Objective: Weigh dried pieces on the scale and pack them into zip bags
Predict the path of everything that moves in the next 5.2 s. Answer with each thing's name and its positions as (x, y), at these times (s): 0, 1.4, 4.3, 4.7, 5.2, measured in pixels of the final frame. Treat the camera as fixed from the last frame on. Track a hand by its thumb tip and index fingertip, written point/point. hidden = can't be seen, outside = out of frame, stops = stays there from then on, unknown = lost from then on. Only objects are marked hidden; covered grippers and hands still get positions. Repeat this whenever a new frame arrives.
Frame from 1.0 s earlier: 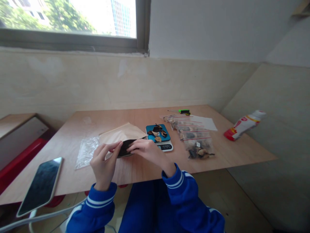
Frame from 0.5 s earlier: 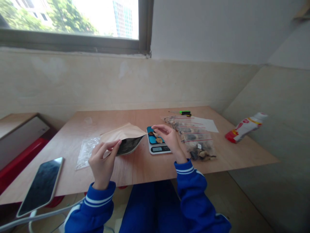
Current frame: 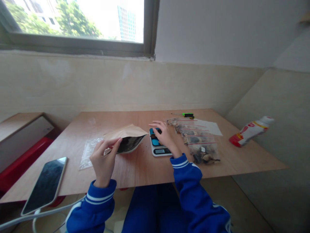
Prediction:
dark dried peel piece: hidden hidden hidden (152, 146) (178, 132)
left hand: (120, 142)/(120, 141) (124, 155)/(125, 153) (124, 153)/(124, 152) (124, 148)/(123, 147) (121, 146)/(120, 146)
right hand: (155, 128)/(149, 126) (122, 155)/(120, 157) (131, 156)/(123, 157) (143, 146)/(137, 144) (174, 135)/(173, 133)

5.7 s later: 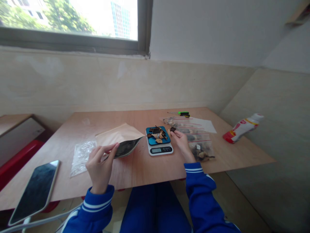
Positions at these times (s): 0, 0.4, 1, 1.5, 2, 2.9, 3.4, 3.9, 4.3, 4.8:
clear zip bag with red seal: (82, 158) (82, 158) (82, 158) (82, 158) (84, 158) (150, 153) (153, 152) (152, 147) (155, 145) (157, 142)
dark dried peel piece: (173, 129) (163, 126) hidden hidden hidden hidden hidden hidden hidden hidden
left hand: (117, 147)/(116, 147) (117, 148)/(116, 148) (120, 148)/(119, 148) (112, 152)/(113, 149) (97, 157)/(98, 156) (155, 166)/(153, 170) (142, 154)/(140, 161) (143, 148)/(142, 153) (145, 144)/(144, 150) (148, 139)/(146, 144)
right hand: (170, 131)/(168, 132) (163, 128)/(162, 130) (172, 132)/(167, 128) (183, 150)/(177, 147) (188, 140)/(182, 137) (165, 154)/(164, 156) (163, 146)/(163, 139) (159, 140)/(156, 138) (164, 135)/(162, 133) (159, 132)/(156, 128)

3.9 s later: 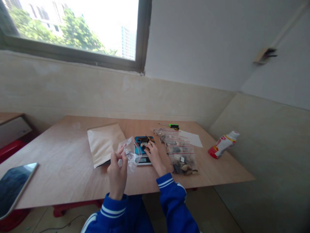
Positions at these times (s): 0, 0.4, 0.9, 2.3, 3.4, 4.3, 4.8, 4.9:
brown kraft paper pouch: (106, 143) (106, 143) (106, 143) (106, 143) (105, 137) (103, 141) stops
clear zip bag with red seal: (129, 153) (133, 151) (136, 148) (130, 148) (103, 151) (111, 155) stops
bunch of dried peel pieces: (146, 142) (149, 140) (142, 140) (147, 131) (106, 154) (113, 157) stops
tan dried peel piece: hidden hidden hidden hidden (129, 147) (130, 139) hidden hidden
left hand: (125, 154)/(123, 160) (128, 151)/(126, 157) (131, 147)/(129, 151) (125, 148)/(124, 155) (93, 153)/(90, 160) (101, 153)/(100, 161) stops
right hand: (145, 150)/(143, 147) (150, 145)/(149, 143) (142, 141)/(141, 137) (146, 131)/(145, 126) (113, 156)/(106, 157) (130, 143)/(129, 137) (143, 144)/(142, 138) (147, 149)/(146, 142)

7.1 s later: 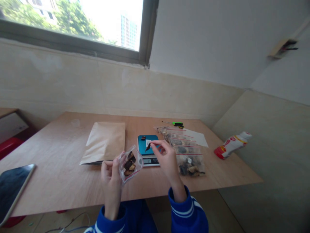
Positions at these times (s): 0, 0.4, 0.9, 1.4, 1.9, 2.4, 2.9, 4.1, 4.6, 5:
clear zip bag with red seal: (130, 164) (127, 165) (125, 166) (129, 174) (145, 180) (158, 174) (154, 179) (153, 179) (160, 183) (179, 173)
bunch of dried peel pieces: (129, 165) (126, 165) (125, 167) (131, 174) (148, 182) (158, 176) (154, 184) (153, 182) (160, 186) (181, 177)
left hand: (118, 157)/(116, 166) (114, 158)/(112, 166) (112, 159)/(111, 167) (120, 162)/(115, 169) (131, 164)/(139, 172) (150, 163)/(151, 163) (135, 163)/(139, 160) (133, 166)/(134, 169) (117, 168)/(119, 155) (104, 153)/(109, 150)
right hand: (153, 145)/(151, 143) (143, 140)/(140, 137) (145, 137)/(141, 134) (148, 158)/(143, 148) (161, 163)/(157, 164) (167, 168)/(165, 164) (174, 163)/(166, 165) (173, 167)/(169, 167) (179, 174)/(177, 179) (195, 174)/(193, 174)

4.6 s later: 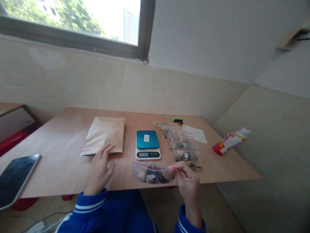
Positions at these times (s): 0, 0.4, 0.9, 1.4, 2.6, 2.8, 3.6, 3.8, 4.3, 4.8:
brown kraft paper pouch: (105, 135) (108, 131) (118, 130) (117, 133) stops
clear zip bag with red seal: (154, 174) (173, 166) (178, 166) (168, 167) (144, 176) (143, 175) (141, 178) (145, 172) (142, 171) (141, 170)
bunch of dried peel pieces: (154, 176) (174, 169) (178, 171) (169, 171) (144, 178) (143, 177) (141, 180) (145, 174) (142, 173) (141, 172)
left hand: (114, 160)/(116, 148) (103, 145)/(108, 143) (126, 143)/(131, 142) (136, 152)/(138, 146) (135, 167)/(137, 170) (137, 168)/(138, 169) (138, 167)/(139, 169) (141, 168)/(142, 168) (139, 166)/(141, 166) (135, 165)/(137, 166)
right hand: (172, 166)/(170, 171) (188, 167)/(187, 167) (189, 167)/(189, 166) (182, 166)/(181, 167) (155, 168)/(154, 175) (148, 169)/(148, 169) (145, 167)/(144, 170) (153, 162)/(150, 168) (146, 158)/(143, 165) (147, 159)/(142, 162)

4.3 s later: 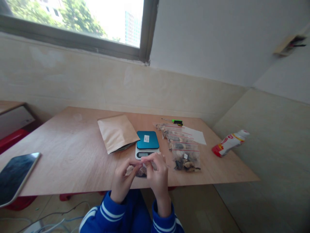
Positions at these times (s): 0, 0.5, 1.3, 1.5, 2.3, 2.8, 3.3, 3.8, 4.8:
clear zip bag with red seal: (141, 170) (140, 169) (135, 169) (135, 170) (137, 171) (188, 155) (187, 157) (186, 156) (185, 154)
bunch of dried peel pieces: (141, 172) (140, 171) (134, 171) (135, 173) (138, 178) (188, 160) (182, 161) (183, 157) (185, 156)
left hand: (139, 165)/(140, 166) (135, 165)/(137, 165) (126, 162)/(128, 161) (125, 162)/(126, 161) (115, 156)/(118, 160) (123, 158)/(128, 168) (107, 164)/(105, 172) (95, 171)/(88, 186) (155, 200)/(159, 198)
right hand: (146, 157)/(143, 164) (147, 158)/(142, 161) (143, 162)/(137, 160) (148, 160)/(142, 164) (159, 156)/(151, 159) (203, 143)/(201, 147) (181, 147)/(183, 142) (182, 148)/(189, 140) (172, 154)/(176, 146)

